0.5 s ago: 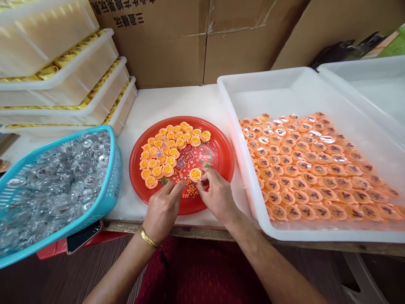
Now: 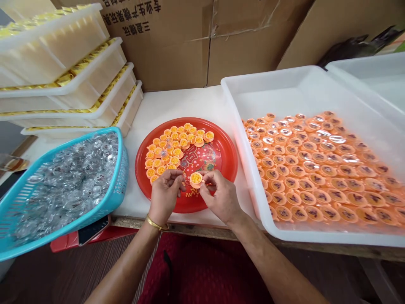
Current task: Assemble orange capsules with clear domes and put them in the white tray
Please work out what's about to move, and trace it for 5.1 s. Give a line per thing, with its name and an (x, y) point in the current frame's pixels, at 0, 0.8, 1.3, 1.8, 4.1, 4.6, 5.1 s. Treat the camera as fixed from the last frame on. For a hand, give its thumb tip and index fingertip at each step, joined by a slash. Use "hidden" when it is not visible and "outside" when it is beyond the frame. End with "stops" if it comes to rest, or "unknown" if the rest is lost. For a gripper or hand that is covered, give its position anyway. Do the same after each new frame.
clear plastic dome: (182, 177) (195, 181) (190, 178) (199, 175) hidden hidden hidden
left hand: (183, 175)/(183, 174) (200, 186)/(198, 176) (190, 177)/(189, 170) (200, 177)/(194, 173) (204, 181)/(202, 181) (166, 174)/(170, 170) (185, 166)/(187, 170)
right hand: (201, 184)/(202, 182) (203, 184)/(204, 184) (204, 180)/(205, 179) (205, 178)/(205, 179) (277, 111)/(279, 112) (236, 126)/(228, 120) (214, 150)/(212, 146)

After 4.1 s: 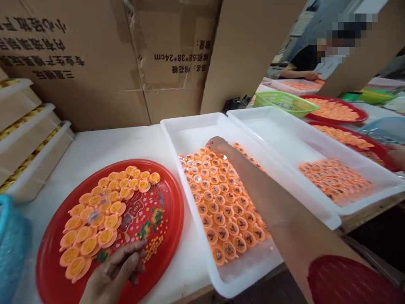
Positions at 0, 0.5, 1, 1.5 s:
left hand: (141, 251)/(146, 243) (90, 257)/(99, 245) (124, 228)/(129, 231) (120, 259)/(114, 267)
right hand: (207, 146)/(210, 146) (164, 179)/(158, 172) (154, 202)/(153, 195) (158, 186)/(155, 184)

